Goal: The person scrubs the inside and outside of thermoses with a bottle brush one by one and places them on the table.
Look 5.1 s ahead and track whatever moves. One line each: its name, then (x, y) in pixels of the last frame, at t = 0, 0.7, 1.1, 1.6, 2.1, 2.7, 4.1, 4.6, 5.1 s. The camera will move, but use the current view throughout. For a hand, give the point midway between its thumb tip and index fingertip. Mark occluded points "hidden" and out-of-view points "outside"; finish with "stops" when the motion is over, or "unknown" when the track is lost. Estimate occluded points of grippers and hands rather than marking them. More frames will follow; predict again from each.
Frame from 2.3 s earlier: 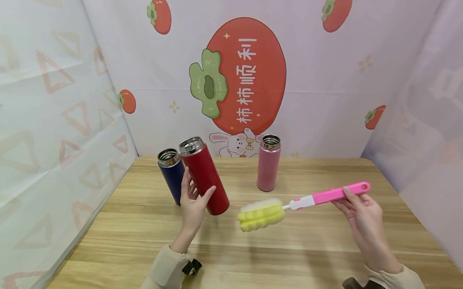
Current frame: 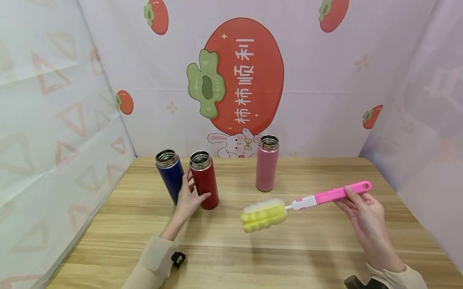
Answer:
pink thermos: (267, 164) (267, 164) (267, 164) (267, 164) (267, 164) (267, 164) (251, 199) (248, 214) (247, 217)
pink-handled yellow sponge bottle brush: (306, 202) (317, 197) (322, 197) (331, 199) (332, 200) (333, 201) (337, 191) (332, 175) (327, 158)
left hand: (199, 180) (219, 190) (242, 181) (255, 165) (263, 157) (267, 156) (251, 191) (248, 208) (246, 212)
right hand: (349, 191) (361, 187) (366, 184) (374, 183) (377, 183) (376, 185) (382, 173) unknown

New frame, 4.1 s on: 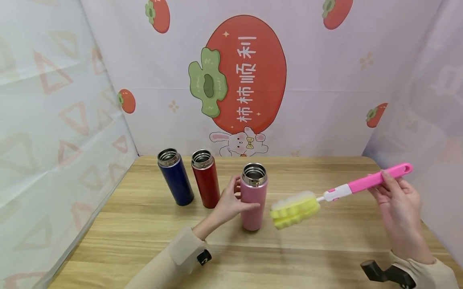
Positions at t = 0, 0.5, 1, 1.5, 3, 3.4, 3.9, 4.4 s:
pink thermos: (253, 198) (250, 214) stops
pink-handled yellow sponge bottle brush: (340, 191) (335, 174) (330, 157) (312, 151) (250, 154) (250, 167) (247, 196) (256, 199)
left hand: (253, 190) (249, 207) (248, 211) stops

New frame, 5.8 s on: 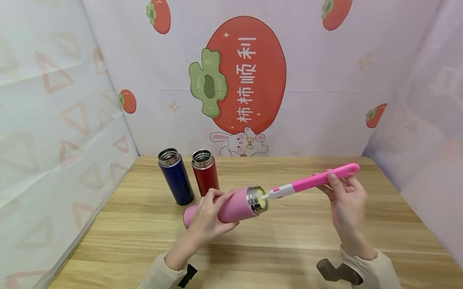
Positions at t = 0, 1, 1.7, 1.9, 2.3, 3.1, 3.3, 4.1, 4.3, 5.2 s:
pink-handled yellow sponge bottle brush: (285, 190) (286, 190) (264, 197) (264, 198) (269, 196) (294, 189) (292, 190) (266, 200) (267, 199) (277, 196)
right hand: (331, 172) (329, 172) (297, 188) (299, 187) (312, 182) (342, 173) (339, 174) (302, 189) (299, 191) (322, 181)

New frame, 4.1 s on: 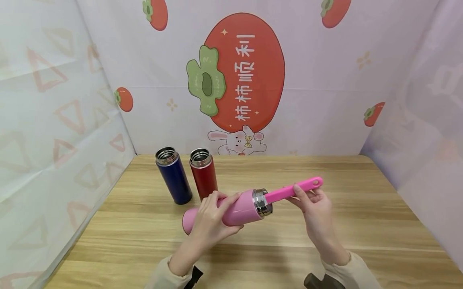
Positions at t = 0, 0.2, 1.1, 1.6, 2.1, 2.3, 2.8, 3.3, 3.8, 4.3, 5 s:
pink thermos: (227, 212) (230, 212) (223, 212) (224, 211) (221, 213) (222, 216) (221, 216) (228, 216) (224, 215) (224, 215) (217, 215)
pink-handled yellow sponge bottle brush: (264, 199) (266, 198) (276, 195) (292, 192) (297, 191) (297, 192) (287, 194) (265, 203) (270, 200) (282, 196) (294, 194)
left hand: (242, 212) (244, 211) (238, 212) (238, 212) (236, 214) (237, 215) (237, 215) (243, 217) (239, 216) (237, 215) (232, 216)
right hand: (301, 188) (298, 189) (321, 180) (339, 176) (345, 175) (343, 174) (331, 176) (297, 193) (313, 185) (327, 180) (341, 177)

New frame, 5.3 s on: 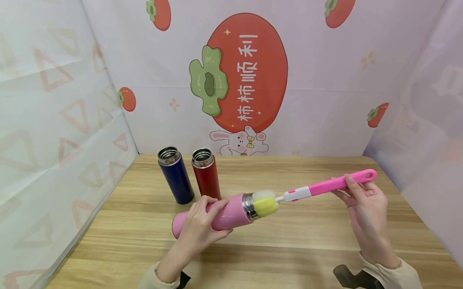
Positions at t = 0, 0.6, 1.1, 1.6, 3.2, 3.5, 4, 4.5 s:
pink-handled yellow sponge bottle brush: (300, 193) (307, 193) (321, 188) (322, 177) (310, 191) (313, 197) (315, 193) (314, 184)
right hand: (349, 178) (356, 179) (376, 176) (375, 168) (357, 173) (358, 175) (361, 174) (361, 170)

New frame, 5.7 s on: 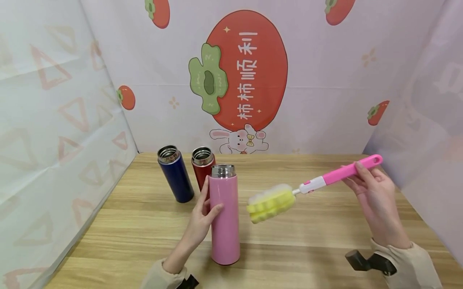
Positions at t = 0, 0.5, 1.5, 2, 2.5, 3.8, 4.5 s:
pink thermos: (224, 214) (232, 214) (234, 209) (234, 208) (234, 214) (229, 218) (234, 215)
pink-handled yellow sponge bottle brush: (315, 184) (306, 164) (292, 193) (288, 209) (293, 183) (303, 153) (300, 161)
left hand: (215, 192) (223, 189) (222, 182) (222, 181) (223, 186) (225, 192) (224, 190)
right hand: (360, 164) (351, 149) (326, 170) (317, 179) (329, 161) (348, 139) (341, 144)

